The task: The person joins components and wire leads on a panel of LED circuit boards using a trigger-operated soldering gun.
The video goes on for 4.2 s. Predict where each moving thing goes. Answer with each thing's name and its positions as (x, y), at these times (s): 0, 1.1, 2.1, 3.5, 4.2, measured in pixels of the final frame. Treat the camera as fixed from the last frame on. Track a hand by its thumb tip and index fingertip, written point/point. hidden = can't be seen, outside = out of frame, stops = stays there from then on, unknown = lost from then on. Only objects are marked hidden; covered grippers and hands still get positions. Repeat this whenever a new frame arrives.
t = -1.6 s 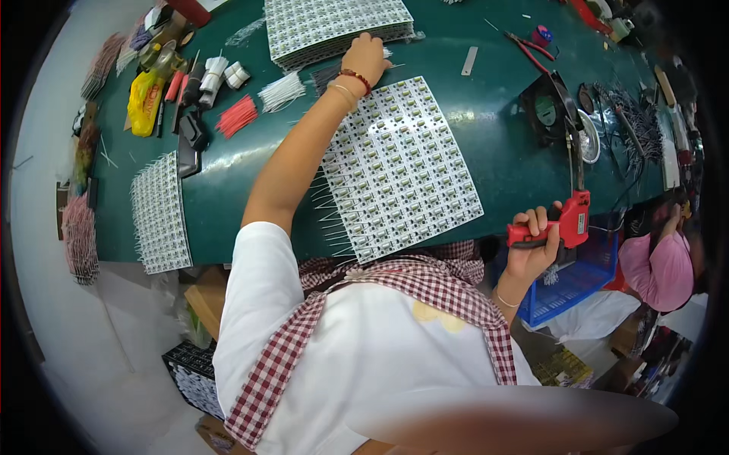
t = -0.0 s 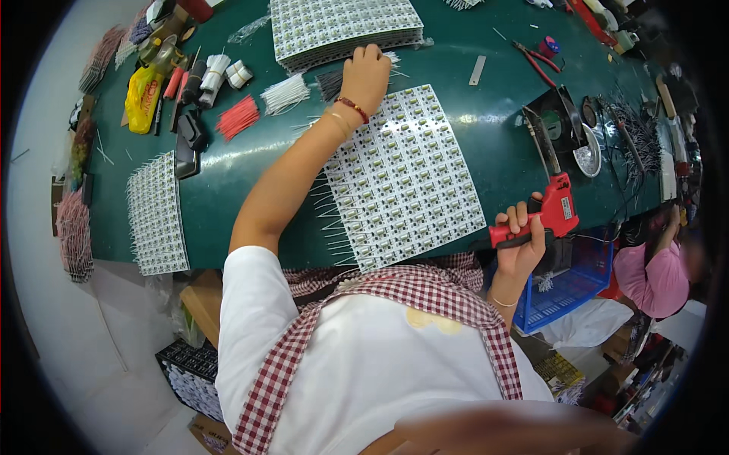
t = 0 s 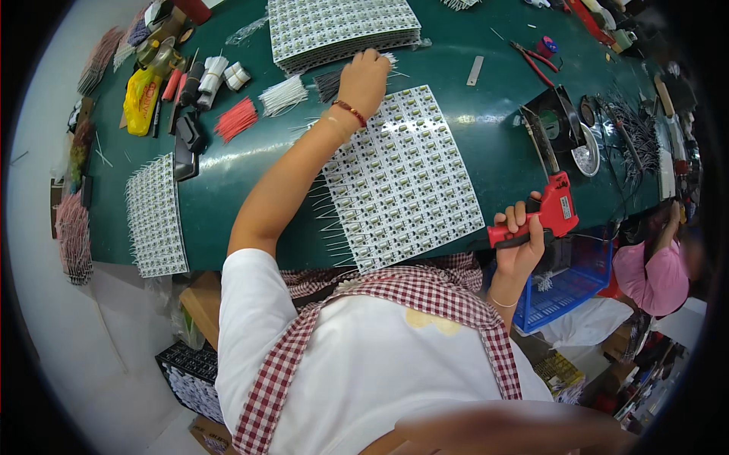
red soldering gun: (557, 201) (474, 177) (452, 187) (460, 188) (453, 193)
small bunch of white wire leads: (388, 60) (433, 208) (421, 216) (418, 219) (419, 221)
left hand: (381, 70)/(383, 70) (425, 212)/(432, 209) (415, 220)/(418, 213) (406, 221)/(411, 216) (412, 226)/(415, 224)
right hand: (536, 218)/(536, 193) (439, 209)/(452, 182) (424, 220)/(434, 208) (430, 218)/(431, 213) (423, 226)/(431, 215)

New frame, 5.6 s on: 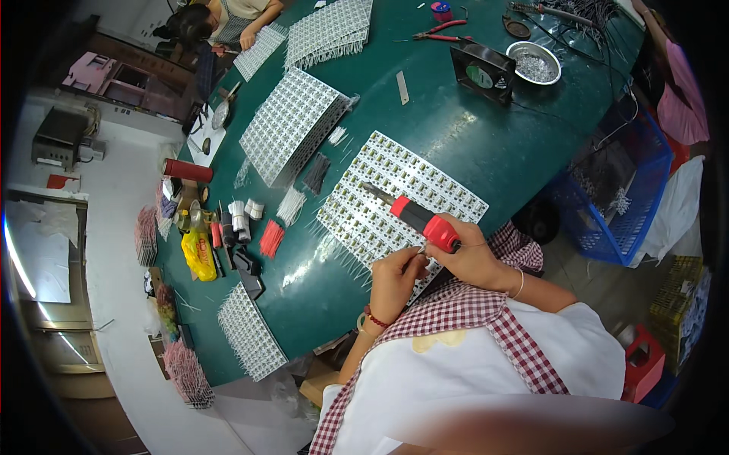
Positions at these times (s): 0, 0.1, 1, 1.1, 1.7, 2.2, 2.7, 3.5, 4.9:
red soldering gun: (417, 218) (422, 216) (430, 207) (432, 204) (456, 168) (420, 162) (401, 187) (398, 189) (403, 181)
small bunch of white wire leads: (421, 251) (423, 250) (426, 247) (427, 247) (366, 231) (342, 202) (349, 201) stops
left hand: (418, 256)/(423, 251) (419, 256)/(424, 252) (423, 252)/(426, 250) (423, 251)/(425, 248) (362, 241)/(362, 235) (339, 220)/(341, 209) (343, 221)/(346, 206) (343, 215)/(348, 206) (342, 213)/(347, 205)
right hand: (428, 250)/(426, 221) (429, 251)/(428, 225) (429, 248)/(432, 236) (429, 243)/(430, 227) (449, 203)/(446, 183) (423, 185)/(421, 181) (403, 212)/(412, 212) (400, 216)/(411, 218) (404, 211)/(407, 202)

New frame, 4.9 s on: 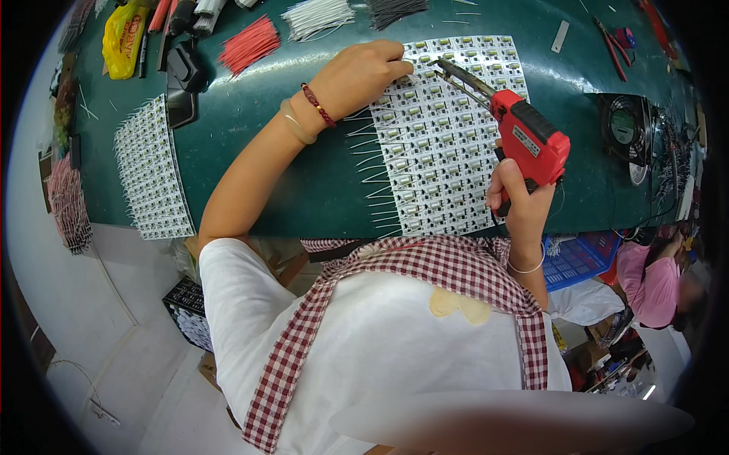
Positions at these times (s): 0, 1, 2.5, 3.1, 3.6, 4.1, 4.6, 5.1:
red soldering gun: (524, 130) (511, 137) (521, 138) (520, 151) (524, 149) (528, 147) (534, 150) (520, 151)
small bunch of white wire leads: (415, 66) (419, 76) (418, 78) (414, 80) (411, 79) (412, 81) (403, 80) (421, 88)
left hand: (391, 73)/(406, 68) (394, 92)/(411, 83) (398, 92)/(410, 82) (391, 92)/(408, 80) (391, 87)/(404, 79) (393, 91)/(406, 81) (383, 88)/(397, 80) (390, 94)/(412, 89)
right hand: (501, 160)/(500, 146) (490, 166)/(494, 167) (501, 169)/(501, 156) (498, 179)/(503, 176) (501, 178)/(503, 177) (505, 173)/(506, 181) (512, 175)/(512, 183) (500, 178)/(503, 184)

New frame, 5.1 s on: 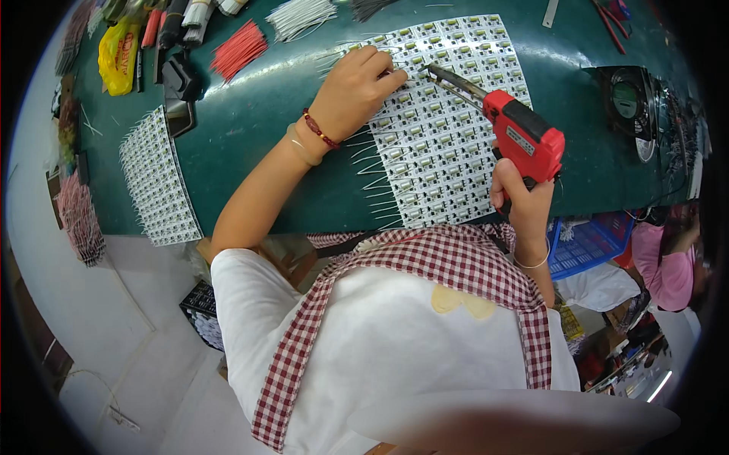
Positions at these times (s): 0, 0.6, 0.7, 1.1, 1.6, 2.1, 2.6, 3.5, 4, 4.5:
red soldering gun: (517, 131) (509, 131) (504, 134) (503, 133) (513, 133) (526, 135) (511, 139) (519, 153) (516, 155) (511, 158)
small bunch of white wire leads: (410, 75) (405, 74) (406, 72) (407, 73) (407, 73) (398, 78) (412, 84) stops
right hand: (498, 161)/(502, 166) (491, 163)/(492, 157) (490, 164)/(490, 155) (484, 166)/(492, 163) (491, 164)/(498, 161) (501, 166)/(506, 163) (494, 169)/(494, 161) (496, 180)/(503, 177) (494, 184)/(499, 179) (488, 188)/(494, 183)

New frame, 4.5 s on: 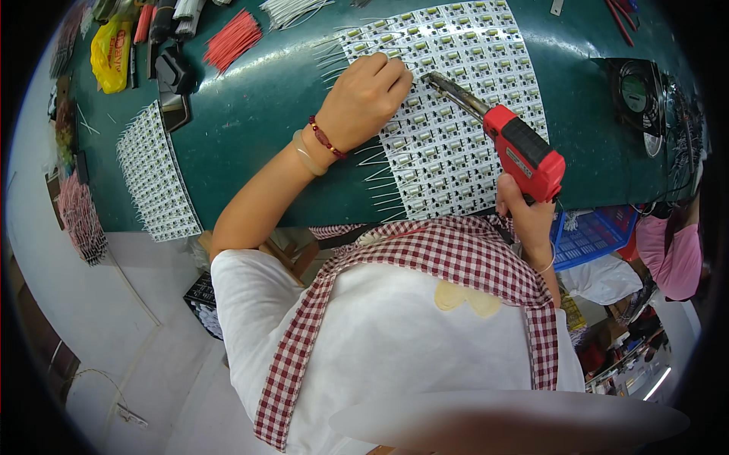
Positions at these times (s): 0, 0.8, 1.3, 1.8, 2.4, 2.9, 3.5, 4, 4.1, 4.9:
red soldering gun: (518, 148) (532, 149) (543, 150) (522, 149) (524, 150) (521, 151) (516, 150) (550, 141) (553, 135) (574, 142)
small bunch of white wire leads: (415, 76) (415, 71) (377, 65) (420, 86) (420, 90) (421, 89) (423, 84) (435, 107) (461, 155) (399, 65)
left hand: (393, 88)/(410, 75) (398, 87)/(408, 78) (358, 84)/(373, 69) (398, 99)/(418, 86) (402, 102)/(416, 89) (404, 104)/(419, 89) (405, 102)/(418, 87) (408, 122)/(425, 108) (428, 154)/(446, 138) (394, 77)/(398, 73)
right hand: (495, 179)/(500, 174) (505, 178)/(509, 177) (514, 175)/(516, 179) (500, 178)/(504, 175) (501, 179)/(506, 176) (499, 181)/(504, 178) (494, 180)/(500, 174) (517, 174)/(520, 146) (511, 172)/(516, 141) (518, 164)/(537, 137)

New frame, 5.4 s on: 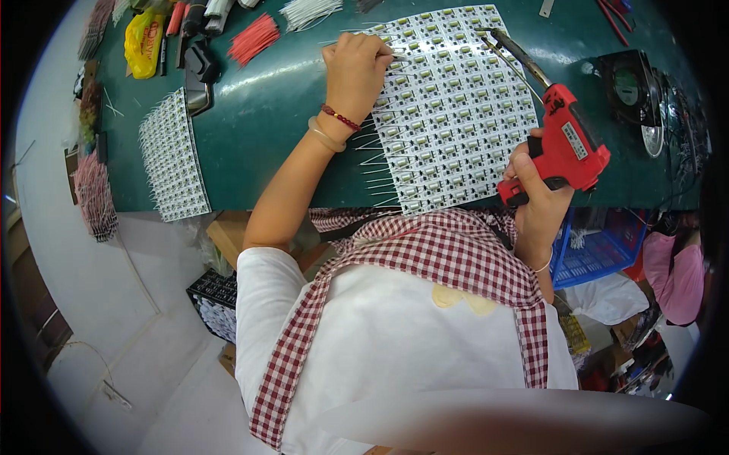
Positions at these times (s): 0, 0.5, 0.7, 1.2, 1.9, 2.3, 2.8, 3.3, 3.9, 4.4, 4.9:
red soldering gun: (569, 132) (578, 137) (577, 134) (566, 109) (563, 124) (567, 171) (547, 133) (538, 137) (520, 141) (517, 142) (513, 147)
white LED circuit board panel: (449, 109) (442, 107) (429, 103) (410, 103) (423, 99) (432, 108) (423, 106) stops
small bunch of white wire leads: (398, 57) (377, 58) (356, 67) (321, 89) (343, 73) (348, 71) (481, 154) (479, 162) (466, 164) (464, 172) (461, 173)
left hand: (386, 56)/(386, 55) (367, 60)/(369, 59) (346, 67)/(344, 66) (315, 90)/(310, 90) (334, 74)/(334, 72) (343, 74)/(341, 71) (469, 155)/(475, 147) (464, 166)/(474, 157) (453, 166)/(454, 158) (449, 173)/(452, 168) (451, 180)/(447, 173)

